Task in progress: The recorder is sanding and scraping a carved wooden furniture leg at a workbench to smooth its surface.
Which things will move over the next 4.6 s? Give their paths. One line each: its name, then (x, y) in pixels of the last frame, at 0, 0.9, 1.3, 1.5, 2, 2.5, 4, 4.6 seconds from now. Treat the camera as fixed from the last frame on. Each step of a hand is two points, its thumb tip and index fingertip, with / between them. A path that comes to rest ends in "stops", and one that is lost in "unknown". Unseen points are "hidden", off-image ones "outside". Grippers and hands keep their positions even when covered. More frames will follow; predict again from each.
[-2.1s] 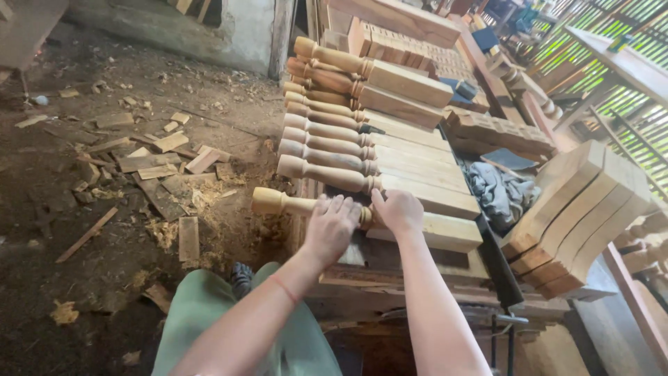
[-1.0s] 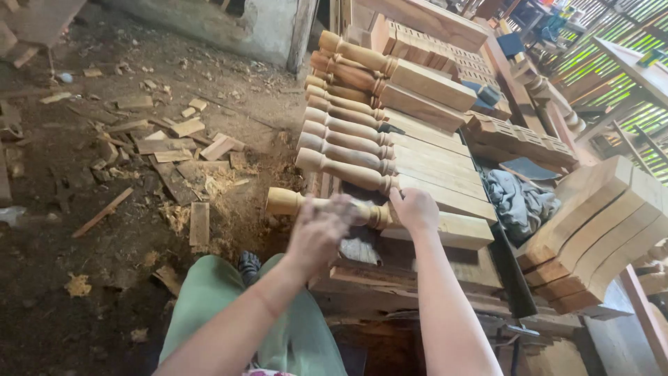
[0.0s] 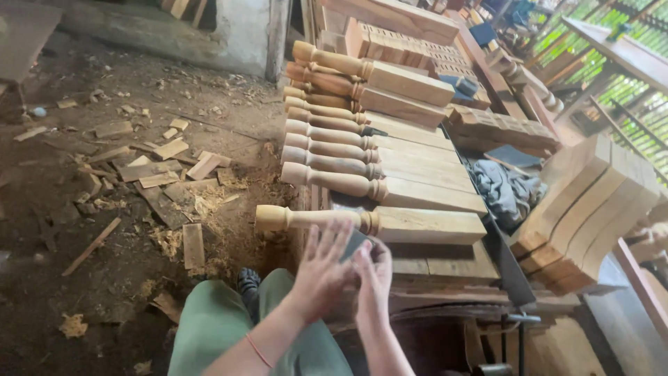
turned wooden furniture leg: (369, 222) (378, 240) (372, 247) (371, 248) (371, 247) (375, 246) (387, 232) (392, 224)
small gray sandpaper piece: (354, 244) (455, 257) (399, 258) (393, 270) (396, 269) (431, 263) (374, 248) (390, 237)
left hand: (345, 264)/(368, 240) (303, 266)/(294, 244) (290, 280)/(289, 263) (288, 282)/(287, 265) (287, 279)/(287, 265) (290, 275)/(290, 257) (330, 320)/(330, 295) (324, 290)/(315, 273)
right hand: (362, 253)/(364, 238) (450, 248)/(457, 253) (400, 268)/(401, 262) (384, 270)/(387, 266) (386, 279)/(394, 279) (430, 254)/(432, 260) (375, 260)/(372, 250) (368, 253)/(361, 247)

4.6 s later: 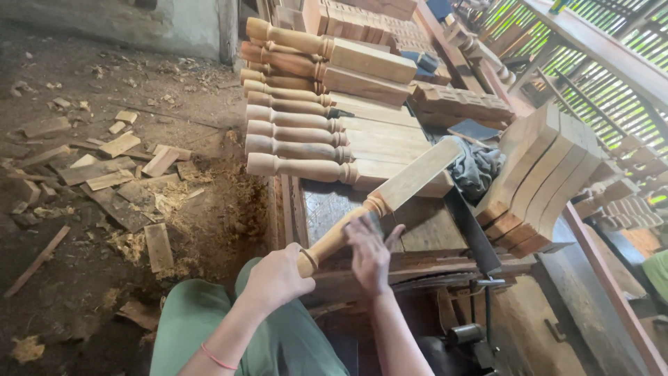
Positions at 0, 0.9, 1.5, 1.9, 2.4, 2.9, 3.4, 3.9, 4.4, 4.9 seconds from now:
small gray sandpaper piece: (371, 223) (359, 227) (320, 249) (333, 244) (361, 220) (347, 230) (333, 240) (347, 226) (361, 211) (342, 228)
left hand: (307, 284)/(295, 266) (311, 285)/(299, 262) (308, 278)/(294, 265) (311, 283)/(297, 268) (312, 283)/(300, 269) (314, 282)/(302, 267) (309, 269)/(296, 256) (290, 250)/(286, 245) (289, 251)/(288, 252) (297, 251)/(290, 252)
right hand: (349, 241)/(342, 235) (358, 235)/(353, 232) (338, 251)/(361, 228) (341, 240)/(339, 246) (356, 224)/(354, 218) (361, 241)/(385, 229) (326, 251)/(324, 235) (332, 247)/(323, 236) (353, 222)/(352, 210) (328, 233)/(324, 226)

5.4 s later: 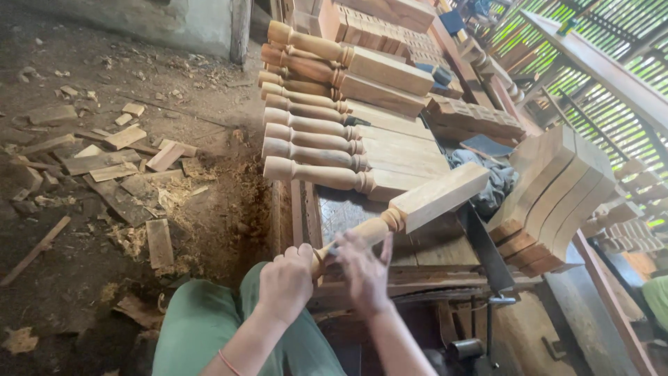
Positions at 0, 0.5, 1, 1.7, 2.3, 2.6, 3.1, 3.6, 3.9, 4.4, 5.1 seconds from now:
turned wooden furniture leg: (391, 219) (383, 215) (383, 214) (385, 209) (383, 216) (387, 211) (389, 210) (386, 210) (383, 208) (389, 220) (375, 202)
small gray sandpaper piece: (333, 251) (380, 216) (322, 254) (365, 205) (316, 255) (318, 252) (320, 249) (320, 250) (323, 259) (359, 266) (329, 235)
left hand: (306, 262)/(300, 258) (309, 281)/(298, 264) (308, 279)/(302, 257) (309, 281)/(300, 258) (307, 277)/(294, 265) (310, 272)/(298, 263) (310, 256)/(302, 251) (312, 264)/(301, 260) (314, 276)/(302, 264) (297, 260)/(298, 253) (308, 282)/(306, 273)
right hand: (347, 248)/(337, 251) (366, 225)/(368, 221) (333, 253)/(333, 243) (365, 214)/(366, 202) (341, 250)/(324, 243) (336, 250)/(334, 235) (324, 255)/(319, 238) (319, 252)/(316, 234) (321, 269)/(321, 247) (355, 275)/(354, 263) (327, 243)/(325, 228)

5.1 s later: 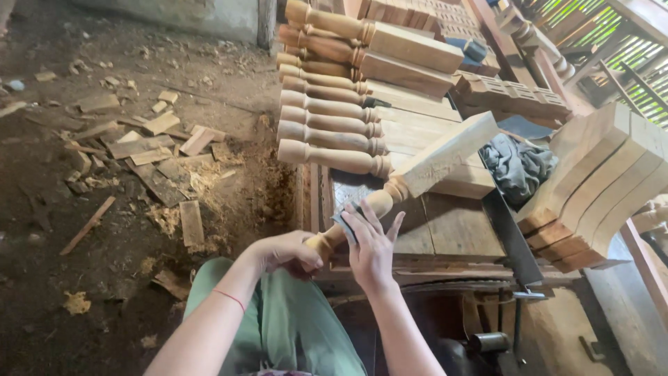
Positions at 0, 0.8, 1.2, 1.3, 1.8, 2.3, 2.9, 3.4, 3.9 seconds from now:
turned wooden furniture leg: (395, 190) (399, 191) (399, 193) (402, 188) (403, 191) (394, 184) (399, 192) (404, 199) (406, 198)
small gray sandpaper piece: (345, 221) (333, 235) (324, 225) (330, 224) (329, 224) (332, 236) (317, 224) (371, 199) hidden
left hand: (324, 267)/(323, 259) (318, 246)/(307, 236) (326, 240)/(314, 243) (324, 243)/(315, 238) (320, 237)/(315, 237) (320, 249)/(309, 241) (313, 241)/(312, 236) (314, 242)/(310, 239) (314, 232)/(311, 233)
right hand: (343, 230)/(342, 214) (329, 244)/(331, 225) (324, 232)/(325, 218) (328, 233)/(329, 217) (331, 233)/(334, 223) (332, 245)/(331, 228) (318, 224)/(315, 205) (365, 211)/(359, 204) (372, 223)/(361, 204)

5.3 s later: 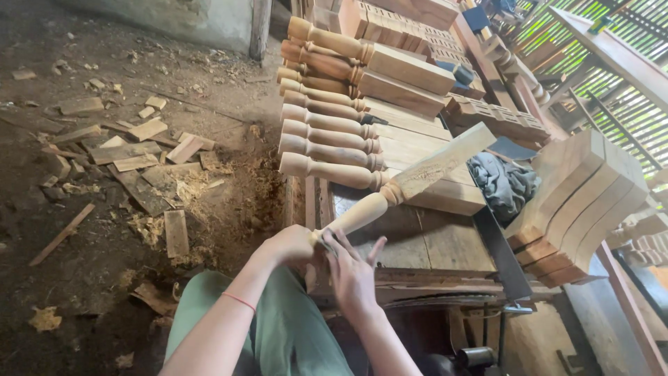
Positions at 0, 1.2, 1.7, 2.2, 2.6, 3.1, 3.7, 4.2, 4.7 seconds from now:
turned wooden furniture leg: (390, 193) (368, 179) (376, 185) (377, 179) (378, 177) (377, 179) (374, 185) (401, 229) (399, 229)
small gray sandpaper piece: (327, 242) (349, 197) (362, 198) (331, 216) (302, 213) (306, 224) (344, 228) (377, 232) (375, 234)
left hand: (318, 264)/(314, 260) (331, 280)/(317, 255) (310, 263)/(300, 243) (303, 243)/(301, 233) (309, 244)/(303, 230) (313, 251)/(308, 240) (313, 281)/(312, 258) (305, 276)/(308, 257) (303, 277)/(303, 262)
right hand: (329, 254)/(328, 238) (345, 212)/(348, 192) (355, 211)/(348, 200) (310, 226)/(310, 207) (306, 219)/(305, 206) (307, 229)/(306, 216) (381, 233)/(380, 219) (367, 241)/(364, 228) (352, 245)/(353, 232)

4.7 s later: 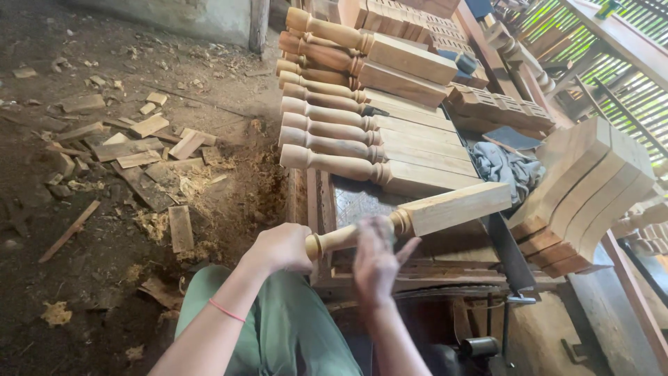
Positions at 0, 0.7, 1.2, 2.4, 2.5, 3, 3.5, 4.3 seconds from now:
small gray sandpaper piece: (375, 228) (316, 224) (341, 232) (336, 242) (322, 245) hidden hidden (334, 230)
left hand: (303, 272)/(303, 257) (309, 252)/(302, 250) (313, 267)/(302, 258) (314, 270)/(302, 255) (313, 271)/(302, 255) (306, 267)/(296, 252) (298, 278)/(296, 265) (307, 241)/(302, 241)
right hand: (352, 240)/(353, 227) (319, 236)/(325, 213) (314, 236)/(315, 220) (332, 245)/(324, 230) (331, 247)/(327, 231) (347, 237)/(343, 223) (347, 230)/(350, 218) (313, 236)/(319, 214)

